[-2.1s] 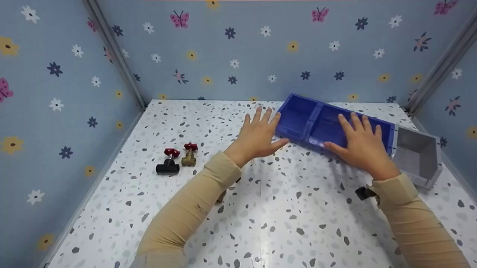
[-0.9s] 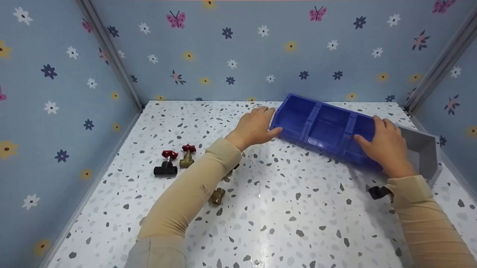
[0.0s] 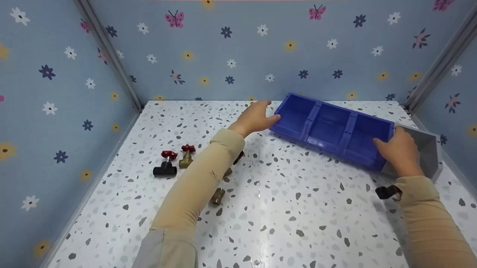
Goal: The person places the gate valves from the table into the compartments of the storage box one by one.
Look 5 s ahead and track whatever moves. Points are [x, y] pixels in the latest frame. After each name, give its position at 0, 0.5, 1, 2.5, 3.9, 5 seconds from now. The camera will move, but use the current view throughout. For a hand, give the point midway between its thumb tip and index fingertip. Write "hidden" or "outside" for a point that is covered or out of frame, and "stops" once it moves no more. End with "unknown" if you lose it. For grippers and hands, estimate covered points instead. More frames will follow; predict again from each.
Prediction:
blue and grey four-compartment storage box: [349, 134] [349, 134] [348, 134] [345, 135] [323, 133] [307, 132]
left hand: [270, 105] [270, 105] [270, 110] [266, 119] [246, 126] [230, 130]
right hand: [380, 131] [385, 139] [385, 141] [380, 138] [356, 128] [337, 123]

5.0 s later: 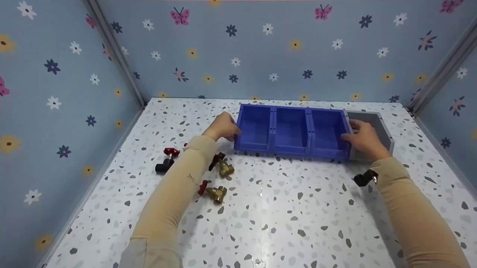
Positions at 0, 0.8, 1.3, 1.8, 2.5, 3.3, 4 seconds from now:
blue and grey four-compartment storage box: [310, 132] [303, 131] [299, 131] [296, 131] stops

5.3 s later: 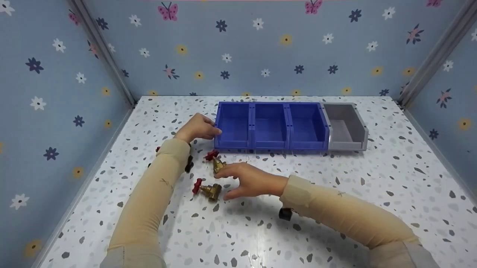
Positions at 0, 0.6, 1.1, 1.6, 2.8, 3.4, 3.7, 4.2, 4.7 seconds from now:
brass gate valve with red handwheel: [208, 191] [208, 191] [207, 190] [206, 190] [214, 183] [223, 169] [227, 163] [239, 152] [251, 143]
right hand: [214, 184] [206, 186] [204, 190] [205, 194] [214, 190] [220, 174] [223, 168] [234, 156] [245, 149]

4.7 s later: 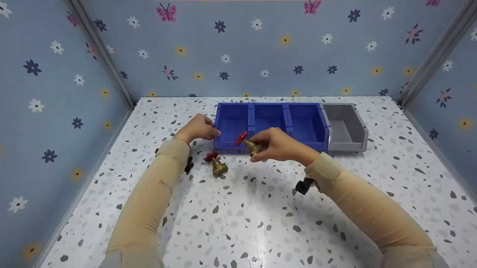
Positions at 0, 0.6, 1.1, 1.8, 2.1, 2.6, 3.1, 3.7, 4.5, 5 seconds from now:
brass gate valve with red handwheel: [250, 144] [262, 137] [270, 132] [286, 123] [290, 121] [302, 116] [316, 110] [330, 108] [343, 107] [344, 110]
right hand: [244, 150] [255, 143] [263, 138] [279, 127] [283, 125] [293, 119] [305, 113] [318, 108] [331, 107] [334, 110]

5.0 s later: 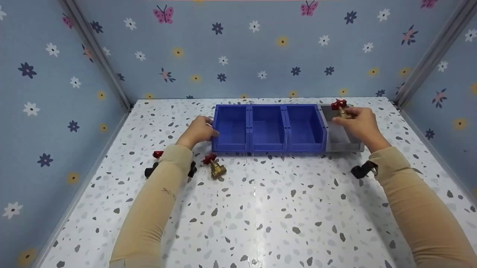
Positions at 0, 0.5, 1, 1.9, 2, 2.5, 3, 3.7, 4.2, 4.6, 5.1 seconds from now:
brass gate valve with red handwheel: [342, 111] [343, 117] [338, 121] [335, 126] [334, 127] [332, 129] [333, 130] [335, 134] stops
right hand: [332, 111] [333, 116] [331, 121] [326, 125] [326, 125] [325, 129] [326, 131] [331, 124] [330, 116] [324, 111] [315, 110]

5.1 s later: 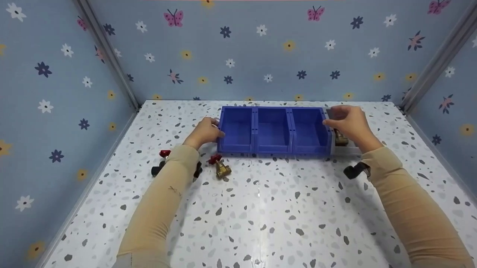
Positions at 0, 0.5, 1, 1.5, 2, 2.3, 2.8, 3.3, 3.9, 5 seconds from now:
right hand: [320, 113] [313, 112] [303, 115] [292, 119] [282, 123] [273, 129] [259, 137] [244, 144] [232, 148] [216, 158]

